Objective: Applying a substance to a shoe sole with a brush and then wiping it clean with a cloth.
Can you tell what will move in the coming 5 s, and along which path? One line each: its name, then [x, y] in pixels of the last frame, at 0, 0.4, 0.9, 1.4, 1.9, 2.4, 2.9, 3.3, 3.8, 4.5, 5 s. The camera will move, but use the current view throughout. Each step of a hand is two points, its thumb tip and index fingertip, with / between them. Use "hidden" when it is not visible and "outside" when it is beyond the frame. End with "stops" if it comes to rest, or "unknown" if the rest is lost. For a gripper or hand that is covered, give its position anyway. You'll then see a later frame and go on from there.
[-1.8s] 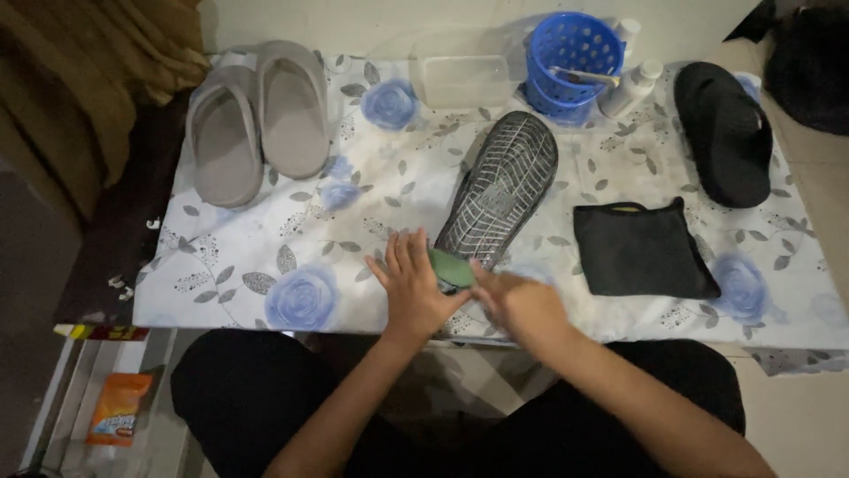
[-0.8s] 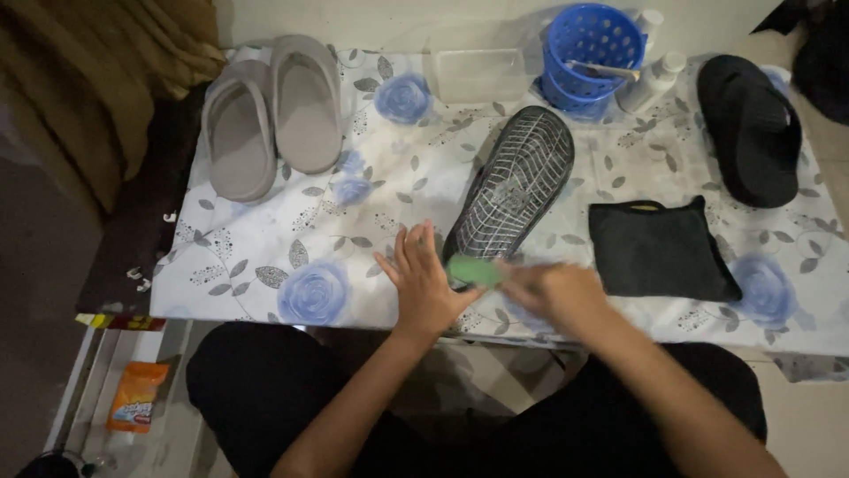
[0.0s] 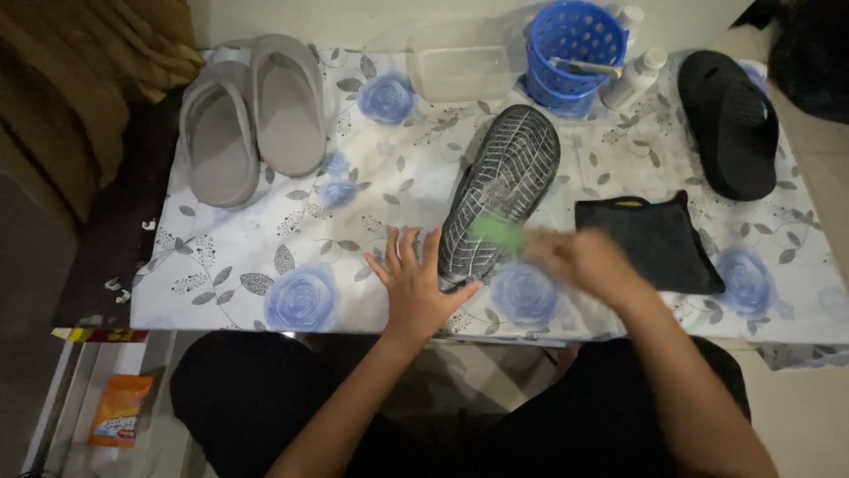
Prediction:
green scrubbing brush: [500, 232] [556, 138] [523, 111] [528, 103] [557, 167] [480, 223] [534, 160] [551, 179] [531, 186] [544, 166] [560, 176]
right hand: [535, 265]/[536, 256] [573, 168]/[575, 154] [538, 136]/[541, 119] [541, 122]/[548, 117] [565, 197]/[572, 176] [501, 250]/[502, 225] [531, 206]/[526, 179] [560, 222]/[558, 195] [539, 224]/[532, 202] [553, 206]/[544, 179] [561, 215]/[554, 192]

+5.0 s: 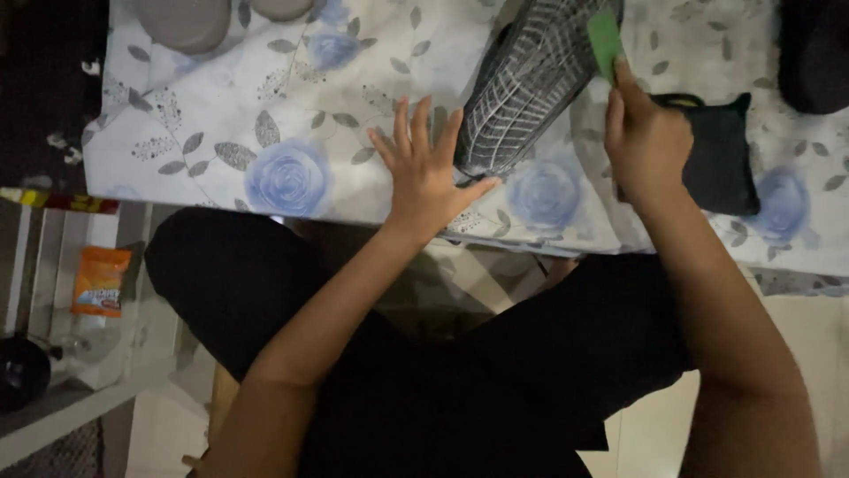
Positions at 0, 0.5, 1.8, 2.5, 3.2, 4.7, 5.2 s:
green scrubbing brush: [606, 44] [578, 57] outside stops
black flip-flop: [533, 73] [540, 62] [540, 59] [551, 76] stops
left hand: [497, 181]/[462, 111] [497, 184]/[463, 112] [503, 184]/[462, 102] [648, 180]/[672, 144] [692, 187]/[685, 137] unknown
right hand: [618, 96]/[617, 60] [599, 97]/[604, 84] outside [756, 158]/[797, 159] [731, 176]/[758, 183] [776, 192]/[784, 172] unknown

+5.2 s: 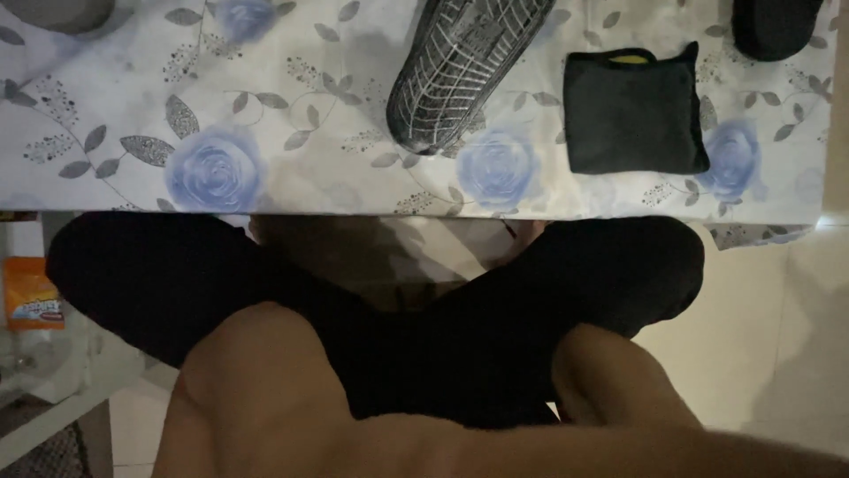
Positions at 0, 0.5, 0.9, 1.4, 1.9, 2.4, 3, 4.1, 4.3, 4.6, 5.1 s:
black flip-flop: [471, 46] [471, 46] [471, 46] [471, 46] [471, 46] [499, 33] [471, 107] [456, 110] [451, 125] [436, 126] [436, 126]
black and yellow-green cloth: [633, 112] [633, 112] [654, 141] [675, 133] [639, 243] [645, 263] [633, 241] [637, 189] [630, 235] [427, 276] [389, 270]

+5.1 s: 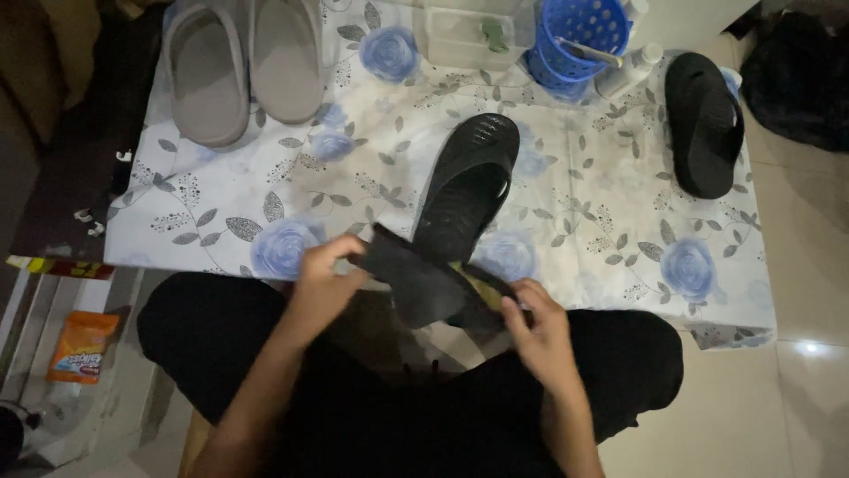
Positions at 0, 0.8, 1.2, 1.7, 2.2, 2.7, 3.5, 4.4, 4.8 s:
black flip-flop: [467, 190] [467, 190] [467, 190] [467, 190] [465, 225] [462, 260] [464, 162] [469, 164] [471, 185]
black and yellow-green cloth: [431, 283] [500, 307] [490, 319] [469, 227] [471, 193] [472, 184] [492, 214] [485, 220] [474, 280]
left hand: [369, 266]/[373, 262] [425, 308]/[424, 281] [444, 325]/[419, 314] [402, 164]/[397, 148] [468, 195]/[464, 141] [474, 189]/[474, 169] [433, 212]/[445, 175] [437, 213]/[444, 180] [443, 213]/[434, 174]
right hand: [502, 297]/[505, 316] [566, 269]/[544, 276] [548, 250]/[531, 265] [640, 174]/[609, 186] [463, 211]/[516, 174] [507, 197]/[517, 188] [454, 221]/[452, 191] [453, 224]/[461, 189] [470, 280]/[442, 255]

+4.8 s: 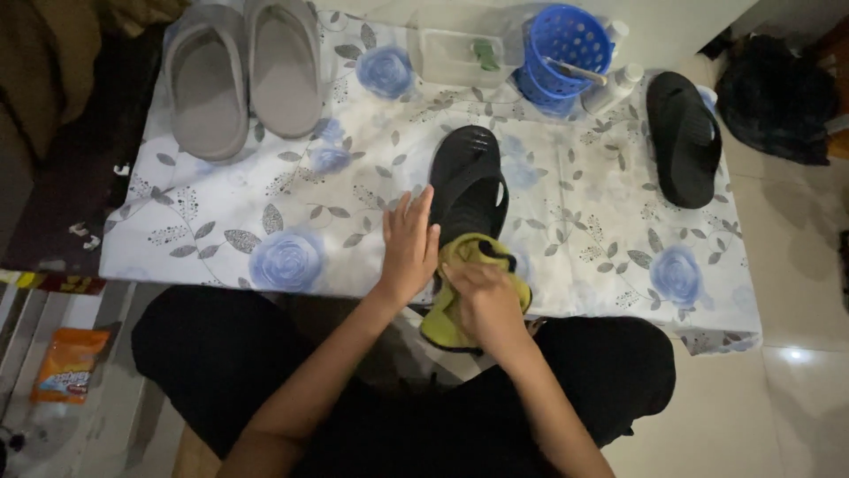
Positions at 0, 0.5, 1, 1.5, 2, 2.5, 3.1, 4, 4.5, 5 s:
black flip-flop: [468, 197] [460, 152] [463, 179] [458, 162] [459, 156] [463, 168] [460, 159] [456, 148] [452, 168] [459, 162]
black and yellow-green cloth: [472, 289] [472, 233] [470, 287] [479, 234] [481, 205] [478, 258] [480, 226] [467, 195] [488, 170] [478, 231]
left hand: [441, 226]/[431, 188] [432, 237]/[440, 195] [441, 228]/[435, 195] [441, 236]/[438, 196] [444, 240]/[438, 196] [437, 232]/[437, 190] [438, 237]/[433, 194] [448, 254]/[406, 193] [448, 220]/[441, 174] [455, 213]/[449, 176]
right hand: [469, 290]/[441, 266] [450, 211]/[446, 182] [484, 265]/[464, 240] [445, 217]/[456, 186] [460, 199]/[450, 186] [471, 253]/[459, 241] [463, 227]/[450, 210] [441, 214]/[433, 206] [503, 155]/[502, 118] [481, 243]/[498, 219]

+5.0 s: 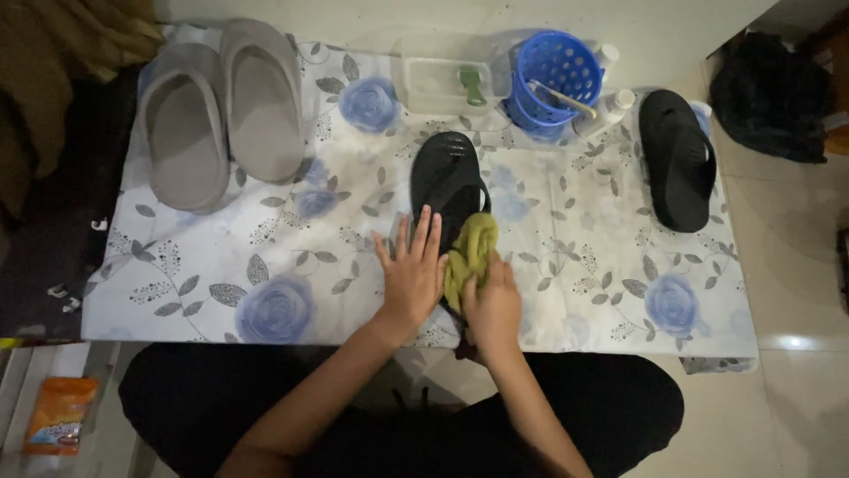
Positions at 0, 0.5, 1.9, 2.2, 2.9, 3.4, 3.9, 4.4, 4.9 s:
black flip-flop: [448, 199] [451, 184] [452, 209] [451, 218] [454, 209] [441, 195] [446, 210] [439, 232] [432, 234]
black and yellow-green cloth: [471, 266] [475, 242] [469, 302] [526, 256] [465, 286] [478, 243] [534, 287] [578, 265] [516, 279]
left hand: [446, 250]/[439, 213] [438, 270]/[428, 232] [432, 274]/[422, 230] [428, 269]/[408, 233] [430, 289]/[412, 229] [441, 284]/[423, 230] [476, 277]/[437, 221] [386, 300]/[394, 209] [431, 275]/[413, 195]
right hand: [474, 278]/[492, 252] [461, 243]/[462, 230] [473, 311]/[455, 287] [569, 254]/[587, 217] [449, 312]/[456, 295] [439, 260]/[445, 240] [579, 276]/[568, 280] [584, 263]/[598, 242] [482, 283]/[478, 249]

